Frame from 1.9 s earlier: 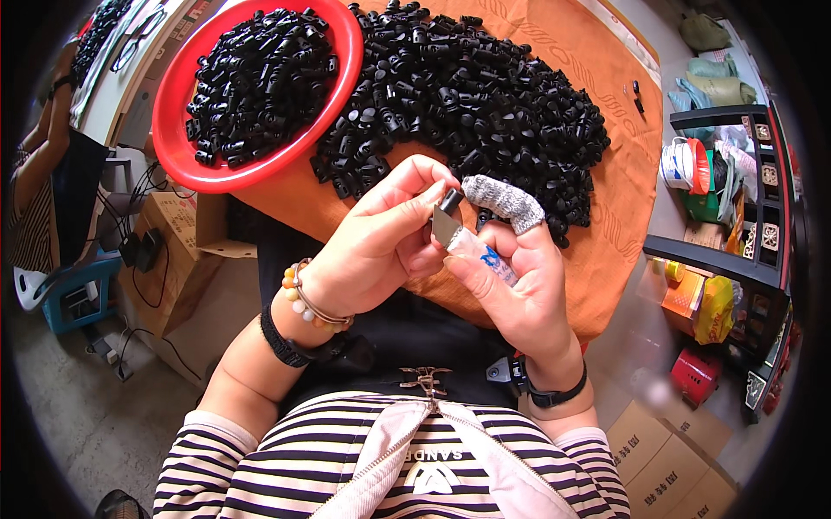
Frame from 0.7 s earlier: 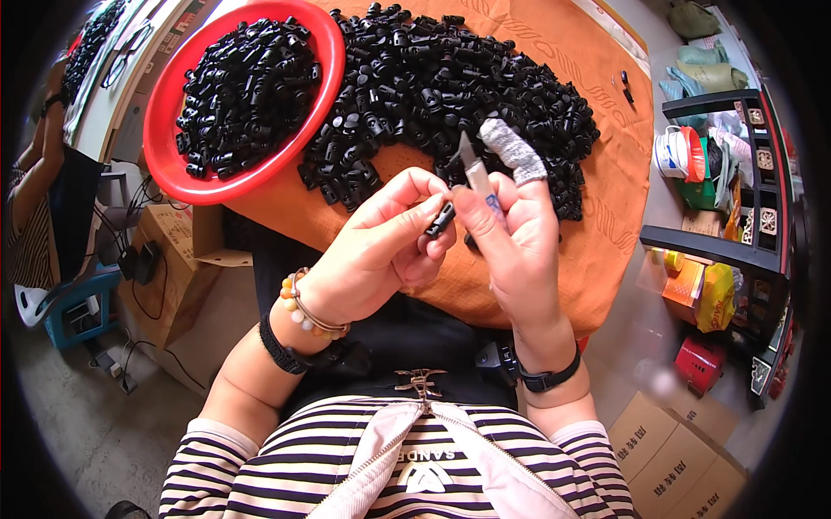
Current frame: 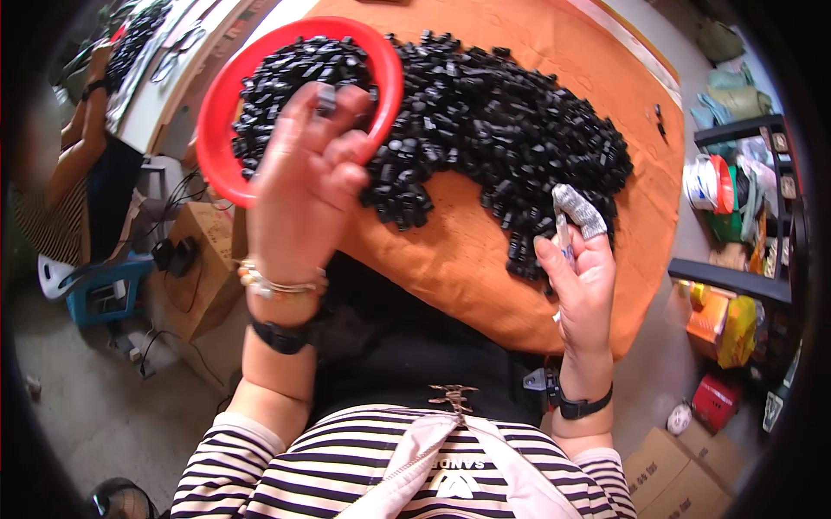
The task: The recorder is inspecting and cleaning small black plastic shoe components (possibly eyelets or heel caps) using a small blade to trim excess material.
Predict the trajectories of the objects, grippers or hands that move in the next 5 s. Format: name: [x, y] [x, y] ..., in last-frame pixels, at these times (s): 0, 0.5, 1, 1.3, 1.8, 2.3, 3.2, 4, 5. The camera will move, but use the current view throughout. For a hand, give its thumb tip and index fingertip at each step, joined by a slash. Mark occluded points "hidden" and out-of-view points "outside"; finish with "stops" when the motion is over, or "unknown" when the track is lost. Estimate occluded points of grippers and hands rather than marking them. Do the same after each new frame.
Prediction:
small knife with wrapped handle: [565, 239] [596, 267] [591, 265] [552, 271] [542, 244] [514, 264] [508, 266] [508, 268] [536, 232]
small black plastic part: hidden hidden hidden [510, 271] [490, 232] [496, 226] [489, 230] stops
left hand: [296, 122]/[320, 88] [354, 151]/[385, 122] [492, 246]/[506, 226] [499, 242]/[516, 245] [477, 229]/[500, 214] [477, 227]/[497, 209] stops
right hand: [545, 238]/[565, 189] [572, 273]/[597, 230] [568, 272]/[592, 230] [526, 288]/[546, 214] [539, 261]/[562, 194] [505, 271]/[518, 216] [499, 274]/[510, 220] [499, 278]/[517, 216] [536, 247]/[546, 190]

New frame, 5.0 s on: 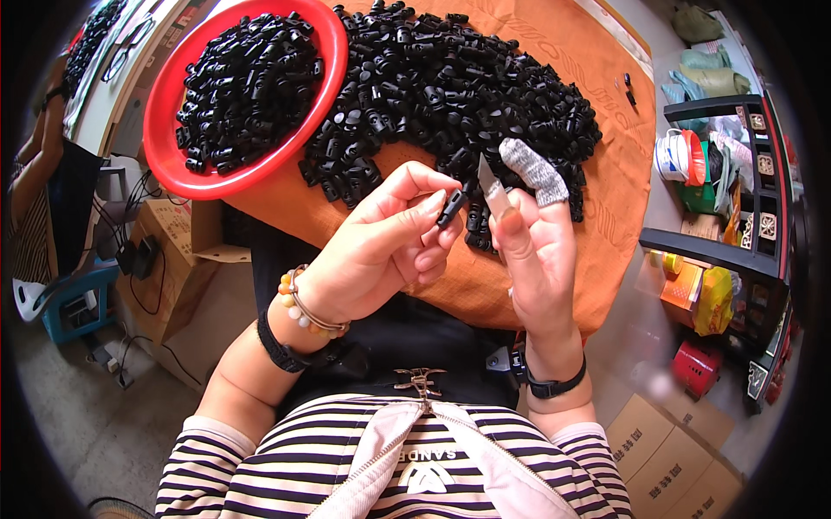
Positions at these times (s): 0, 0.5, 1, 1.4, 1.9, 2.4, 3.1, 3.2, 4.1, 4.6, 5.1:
small knife with wrapped handle: [499, 204] [497, 191] [575, 245] [561, 256] [517, 246] [487, 235] [470, 237] [469, 236] [465, 238] [465, 236] [481, 225]
small black plastic part: hidden hidden hidden [542, 251] [483, 254] [439, 196] [455, 202] [453, 200] [448, 198] [448, 197] [442, 205]
left hand: [432, 200]/[452, 183] [435, 208]/[452, 194] [202, 84]/[228, 57] [325, 126]/[356, 99] [479, 240]/[476, 247] [424, 180]/[440, 183] [434, 195]/[449, 182] stops
right hand: [499, 221]/[509, 159] [475, 198]/[501, 143] [557, 244]/[588, 198] [547, 263]/[575, 212] [495, 270]/[519, 173] [479, 249]/[487, 186] [457, 242]/[474, 184] [458, 242]/[471, 184] [452, 247]/[470, 187] [453, 245]/[470, 184] [465, 237]/[478, 181]

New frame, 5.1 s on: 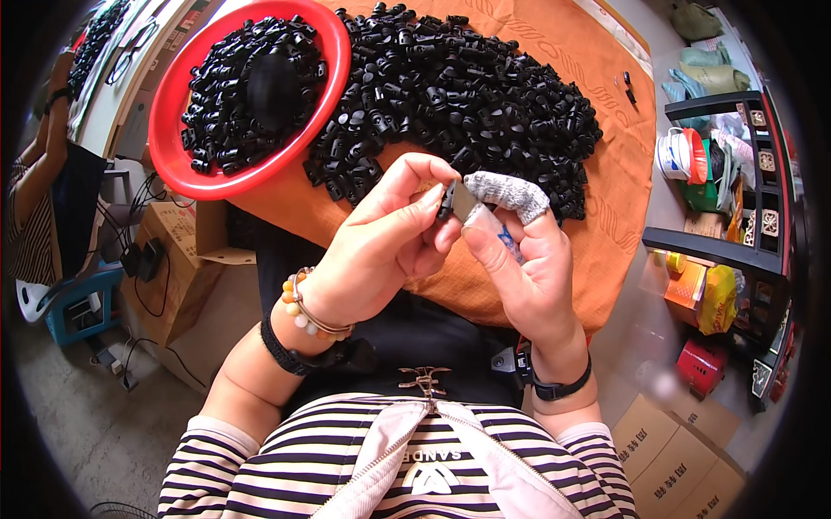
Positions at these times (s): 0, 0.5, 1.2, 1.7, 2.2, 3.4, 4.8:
small knife with wrapped handle: [486, 222] [471, 234] [500, 201] [487, 189] [555, 206] [558, 247] [469, 239]
small black plastic part: [447, 202] [451, 194] [449, 203] [450, 215] [405, 156] hidden hidden
left hand: [433, 194]/[454, 177] [430, 191]/[450, 175] [432, 197]/[451, 179] [440, 195]/[459, 188] [391, 157]/[405, 135] [449, 210]/[464, 189] [429, 180]/[442, 174]
right hand: [470, 234]/[483, 179] [463, 244]/[475, 182] [492, 215]/[502, 164] [460, 203]/[473, 145] [533, 201]/[550, 157] [545, 256]/[560, 214] [452, 251]/[465, 197]

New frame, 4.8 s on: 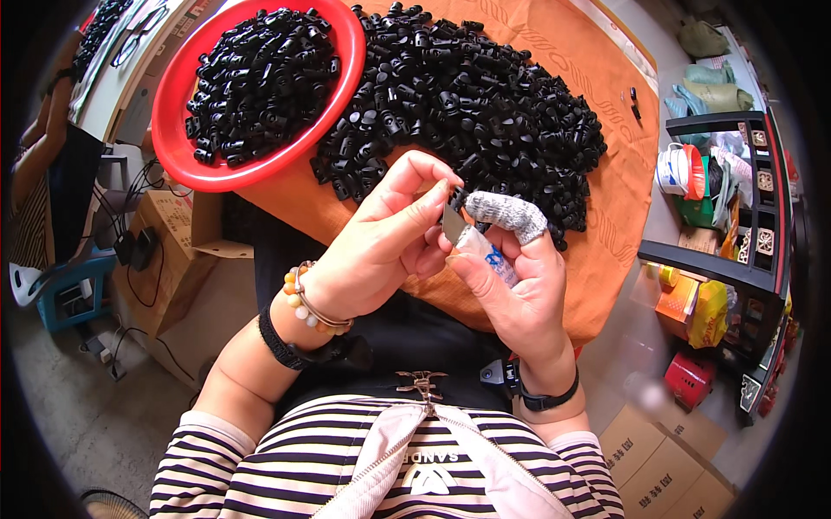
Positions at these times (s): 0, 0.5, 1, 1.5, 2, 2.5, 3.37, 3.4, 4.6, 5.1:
small knife with wrapped handle: [476, 247] [471, 248] [472, 250] [469, 252] [471, 255] [472, 252] [506, 206] [504, 205] [462, 244] [462, 243]
small black plastic part: [456, 201] [453, 206] [456, 206] [452, 211] [451, 214] [445, 220] [447, 220] [445, 215] [448, 200] [446, 199]
left hand: [441, 186]/[454, 180] [434, 191]/[448, 187] [439, 192]/[447, 189] [436, 195]/[444, 192] [436, 197]/[444, 200] [433, 199]/[441, 202] [438, 198]/[447, 202] [435, 196]/[445, 199] [429, 186]/[436, 184] [431, 186]/[435, 183]
right hand: [459, 258]/[474, 204] [456, 261]/[471, 206] [456, 261]/[472, 209] [454, 265]/[468, 214] [456, 268]/[469, 215] [457, 270]/[467, 221] [487, 218]/[503, 163] [496, 218]/[509, 165] [449, 259]/[466, 200] [453, 255]/[465, 203]

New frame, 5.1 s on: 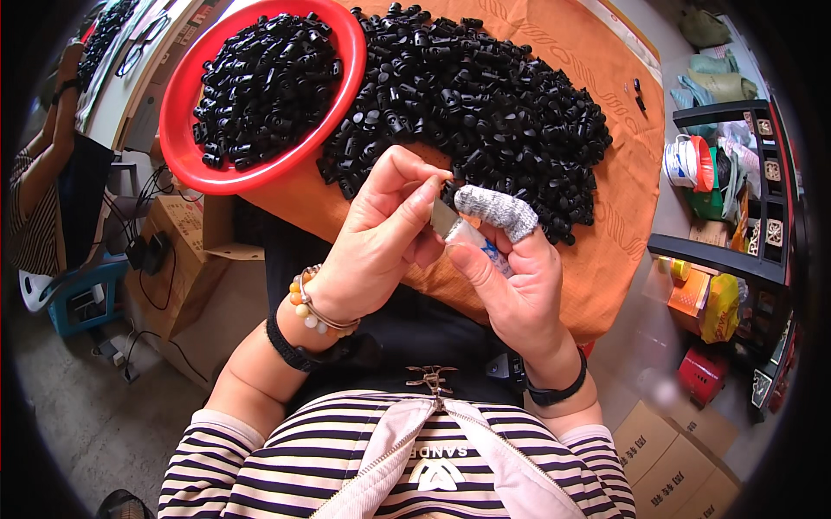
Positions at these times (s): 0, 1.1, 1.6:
small knife with wrapped handle: [466, 237] [501, 191] [469, 237]
small black plastic part: [449, 195] [450, 212] [447, 197]
left hand: [433, 182]/[438, 180] [436, 188]/[451, 194] [431, 179]/[445, 182]
right hand: [458, 250]/[468, 198] [481, 202]/[496, 148] [459, 252]/[470, 195]

